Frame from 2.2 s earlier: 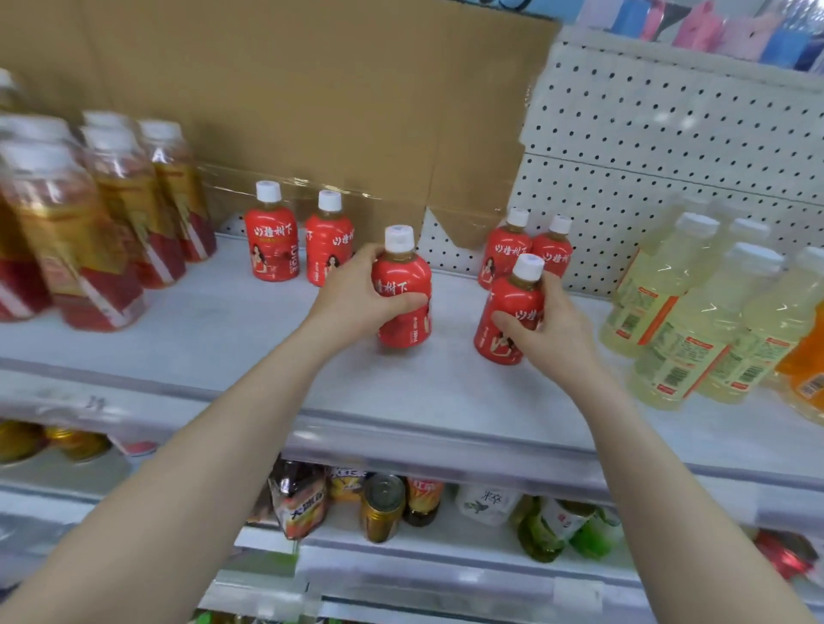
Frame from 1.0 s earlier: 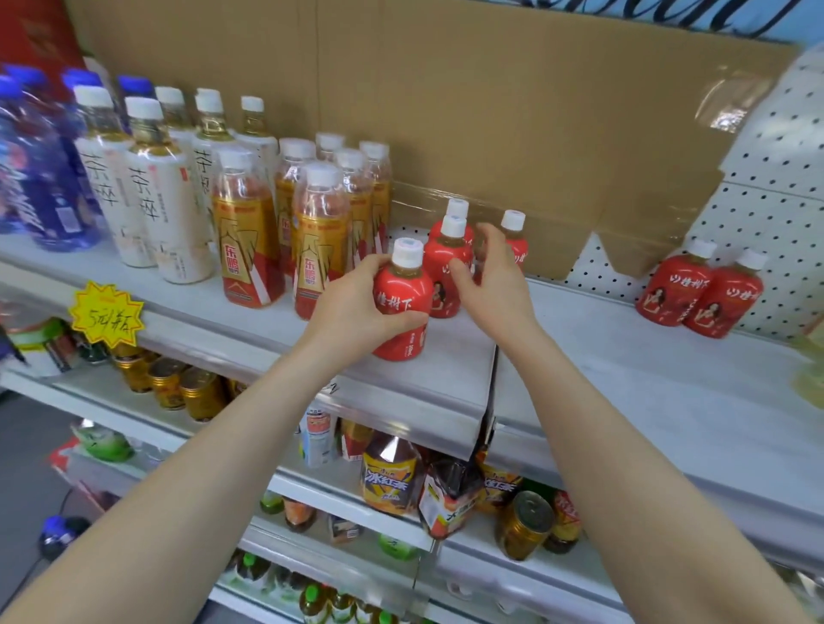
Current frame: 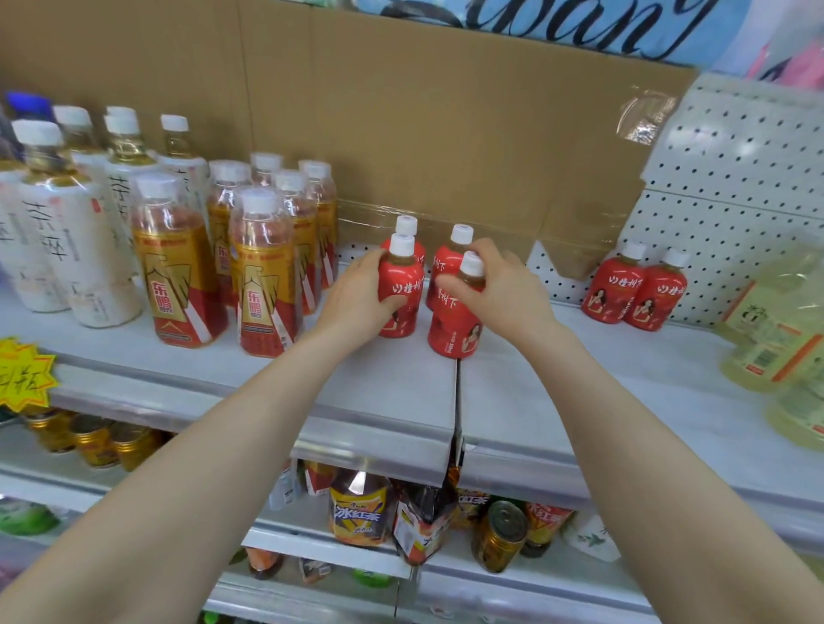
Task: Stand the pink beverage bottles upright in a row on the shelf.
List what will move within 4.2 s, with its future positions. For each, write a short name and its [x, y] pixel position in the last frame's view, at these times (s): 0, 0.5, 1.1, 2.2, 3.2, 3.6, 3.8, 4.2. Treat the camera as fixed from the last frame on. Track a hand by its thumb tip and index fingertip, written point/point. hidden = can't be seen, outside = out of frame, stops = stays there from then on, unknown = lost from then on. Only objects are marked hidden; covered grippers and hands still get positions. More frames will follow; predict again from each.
small red juice bottle: [457, 313] [452, 302] [456, 295] stops
small red juice bottle: [614, 286] [614, 286] [614, 286] [607, 299] [347, 344] [358, 340] stops
small red juice bottle: [658, 293] [658, 293] [658, 293] [655, 297] [481, 363] [462, 361] stops
left hand: [406, 296]/[386, 248] [410, 294]/[391, 244] [469, 255]/[480, 219] [632, 299]/[599, 270] [374, 344]/[341, 284] [381, 348]/[351, 285] [380, 350]/[353, 285] [379, 324]/[359, 257]
right hand: [442, 278]/[467, 248] [445, 286]/[466, 235] [631, 312]/[631, 292] [651, 293]/[677, 273] [469, 362]/[499, 312] [451, 351]/[493, 290] [455, 342]/[492, 285] [474, 347]/[499, 284]

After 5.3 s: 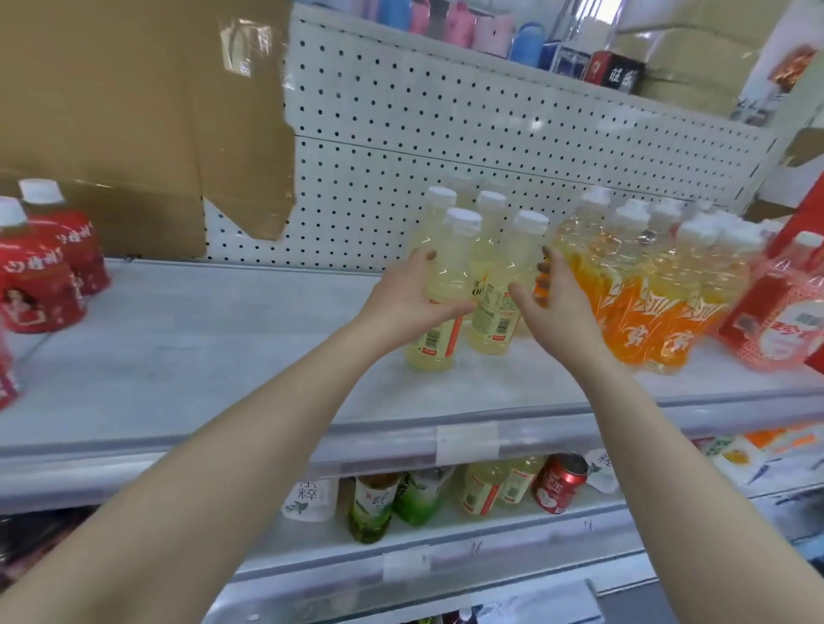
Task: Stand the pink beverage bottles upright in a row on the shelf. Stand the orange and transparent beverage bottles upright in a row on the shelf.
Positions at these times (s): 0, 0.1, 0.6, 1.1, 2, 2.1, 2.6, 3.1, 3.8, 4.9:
pale yellow C100 bottle: [443, 293] [442, 293] [312, 293] [155, 286] [141, 286] [141, 286] [170, 279] [281, 246] [263, 235] [255, 215]
pale yellow C100 bottle: [505, 286] [505, 286] [421, 291] [265, 279] [192, 211] [192, 211] [138, 199] [189, 225] stops
pale yellow C100 bottle: [425, 244] [425, 244] [425, 244] [425, 244] [425, 244] [425, 244] [425, 244] [425, 244] [425, 244] [418, 260]
left hand: [474, 306]/[439, 257] [479, 307]/[441, 259] [337, 300]/[309, 252] [154, 294]/[137, 228] [135, 286]/[126, 233] [135, 285]/[126, 232] [165, 304]/[139, 229] [219, 259]/[176, 223] [212, 266]/[177, 221] [441, 281]/[407, 249]
right hand: [509, 282]/[543, 244] [501, 283]/[534, 246] [396, 290]/[430, 259] [245, 291]/[284, 252] [159, 246]/[212, 240] [157, 252]/[214, 245] [131, 251]/[171, 223] [254, 222]/[291, 219] [242, 216]/[288, 203] [459, 258]/[479, 236]

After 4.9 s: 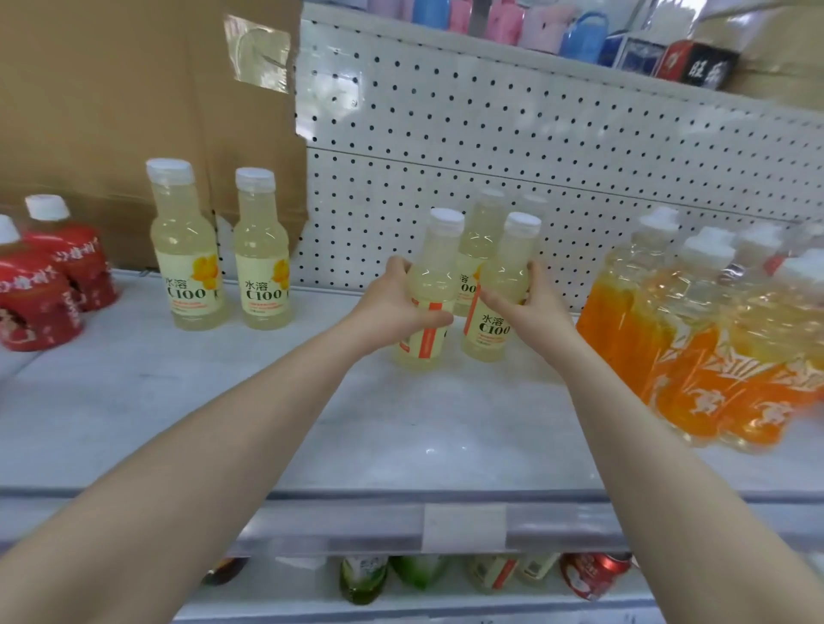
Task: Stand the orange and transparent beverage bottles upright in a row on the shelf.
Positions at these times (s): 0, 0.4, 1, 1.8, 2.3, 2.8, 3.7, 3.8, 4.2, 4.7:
pale yellow C100 bottle: [429, 291] [353, 313] [102, 325] [133, 289] [146, 282] [152, 280] [151, 272] [152, 272] [155, 259] [155, 259]
pale yellow C100 bottle: [500, 289] [461, 313] [274, 328] [233, 286] [235, 286] [234, 286] [232, 281] stops
pale yellow C100 bottle: [530, 212] [530, 212] [530, 212] [530, 212] [530, 212] [530, 212] [530, 212] [530, 212] [530, 212] [514, 259]
left hand: [454, 316]/[419, 276] [382, 353]/[351, 290] [143, 349]/[106, 285] [160, 311]/[136, 255] [166, 303]/[145, 244] [169, 297]/[151, 243] [164, 292]/[151, 241] [165, 294]/[153, 242] [193, 265]/[189, 204] [471, 275]/[451, 237]
right hand: [480, 290]/[508, 263] [441, 313]/[482, 278] [254, 325]/[308, 279] [217, 287]/[262, 248] [217, 283]/[261, 247] [213, 285]/[257, 250] [206, 281]/[251, 241] [203, 282]/[253, 240] [452, 302]/[456, 263] [504, 265]/[534, 242]

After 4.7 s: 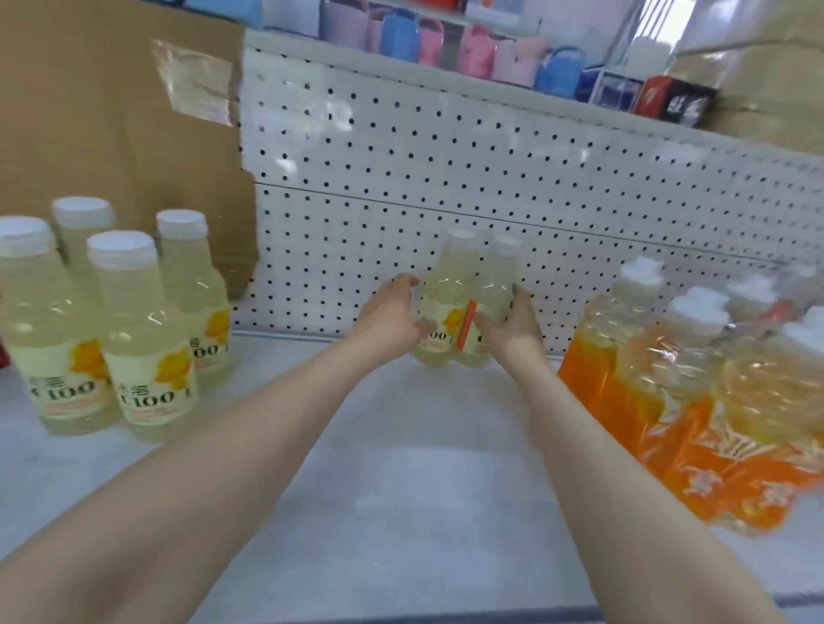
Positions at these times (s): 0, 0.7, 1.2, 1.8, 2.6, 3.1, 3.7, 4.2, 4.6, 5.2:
pale yellow C100 bottle: [444, 299] [406, 320] [193, 374] outside outside outside stops
pale yellow C100 bottle: [487, 304] [484, 308] [375, 362] [42, 469] [69, 443] [78, 457] stops
orange and clear drink bottle: [657, 392] [657, 392] [657, 392] [657, 392] [657, 392] [657, 392] [657, 392] [633, 399] [554, 401] [327, 414]
orange and clear drink bottle: [734, 431] [734, 431] [734, 431] [734, 431] [734, 431] [734, 431] [734, 431] [734, 431] [722, 428] [464, 378]
left hand: [437, 324]/[416, 280] [422, 343]/[395, 305] [213, 433]/[195, 352] outside outside outside [573, 517]/[563, 420] [715, 419]/[637, 324] [605, 428]/[564, 335] [370, 429]/[293, 330]
right hand: [475, 311]/[509, 284] [470, 301]/[507, 279] [348, 364]/[409, 317] outside/[87, 388] outside/[114, 384] [133, 508]/[202, 414] [785, 579]/[795, 494] [822, 428]/outside [720, 396]/[823, 361] [454, 369]/[503, 296]

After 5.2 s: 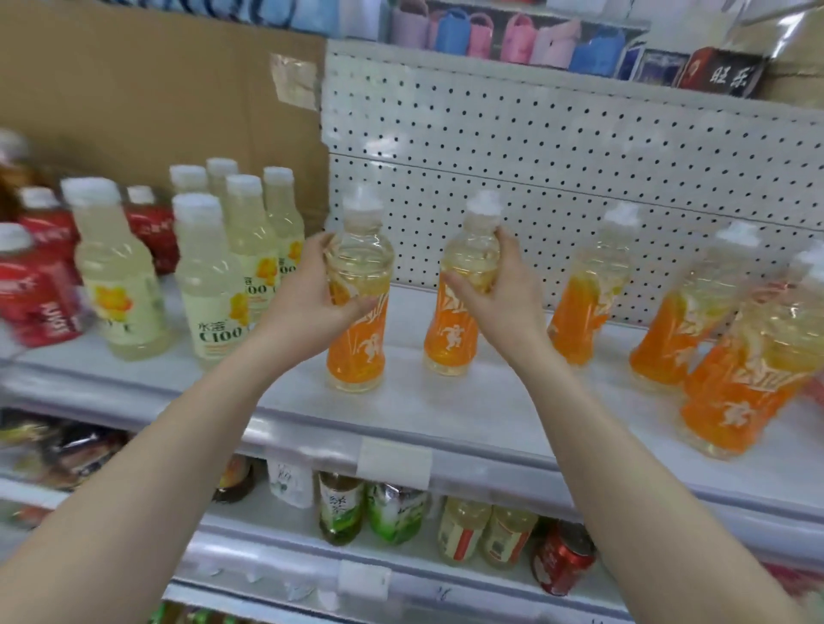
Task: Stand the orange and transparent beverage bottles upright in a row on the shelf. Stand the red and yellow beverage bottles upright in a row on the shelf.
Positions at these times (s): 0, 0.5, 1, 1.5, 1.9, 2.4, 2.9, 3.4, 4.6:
orange and clear drink bottle: [358, 296] [324, 280] [330, 281] [427, 265] [415, 245] [421, 236] stops
orange and clear drink bottle: [461, 289] [369, 244] [364, 244] [364, 244] [363, 237] stops
orange and clear drink bottle: [592, 289] [592, 289] [592, 289] [592, 289] [592, 289] [592, 289] [592, 289] [583, 294] [291, 302]
orange and clear drink bottle: [749, 367] [749, 367] [749, 367] [749, 367] [749, 367] [749, 367] [749, 367] [766, 367] [375, 277]
left hand: [379, 295]/[338, 232] [343, 282]/[306, 219] [350, 283]/[318, 225] [370, 269]/[329, 233] [375, 273]/[352, 251] [367, 277]/[346, 240] [559, 308]/[533, 266] [607, 314]/[566, 285] [317, 311]/[287, 286]
right hand: [445, 271]/[493, 226] [353, 228]/[385, 187] [335, 214]/[353, 194] [418, 223]/[449, 210] [405, 210]/[436, 201] [435, 230]/[456, 210] [717, 394]/[740, 355] [725, 353]/[797, 343] [350, 283]/[384, 254]

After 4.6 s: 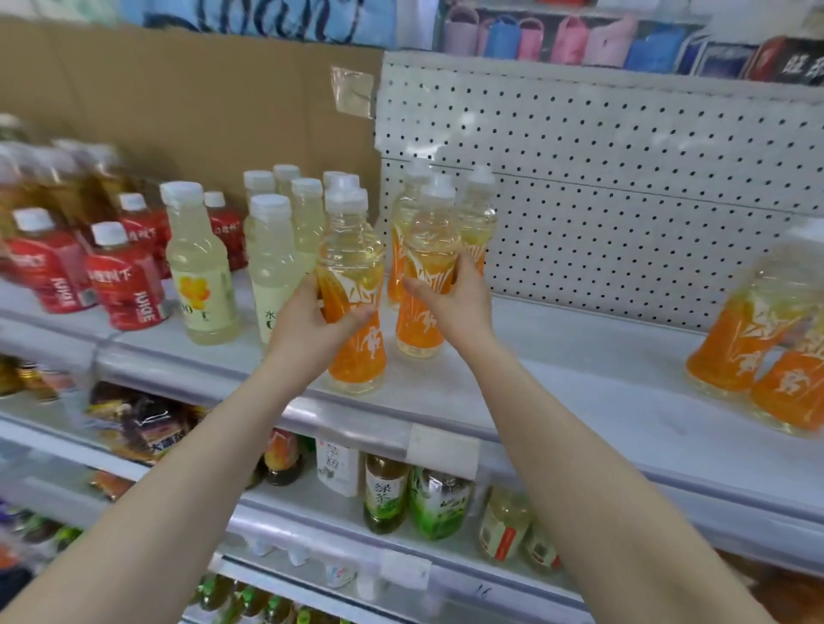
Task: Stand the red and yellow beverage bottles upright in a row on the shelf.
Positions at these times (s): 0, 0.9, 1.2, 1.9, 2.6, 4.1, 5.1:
orange and clear drink bottle: [350, 293] [424, 291] [485, 293] [460, 264] [465, 252] stops
orange and clear drink bottle: [426, 273] [396, 241] [402, 252] [405, 249] [415, 247] stops
orange and clear drink bottle: [753, 315] [753, 315] [753, 315] [753, 315] [753, 315] [518, 304] [376, 293]
orange and clear drink bottle: [798, 373] [798, 373] [798, 373] [798, 373] [798, 373] [659, 330] [471, 307]
left hand: [374, 302]/[346, 279] [445, 308]/[422, 273] [419, 273]/[374, 235] [419, 281]/[395, 242] [561, 284]/[557, 240] [541, 321]/[518, 288] [394, 310]/[376, 265]
right hand: [403, 277]/[434, 251] [399, 263]/[439, 227] [473, 254]/[521, 223] [447, 231]/[499, 210] [823, 369]/outside [642, 308]/[698, 267] [457, 292]/[515, 241]

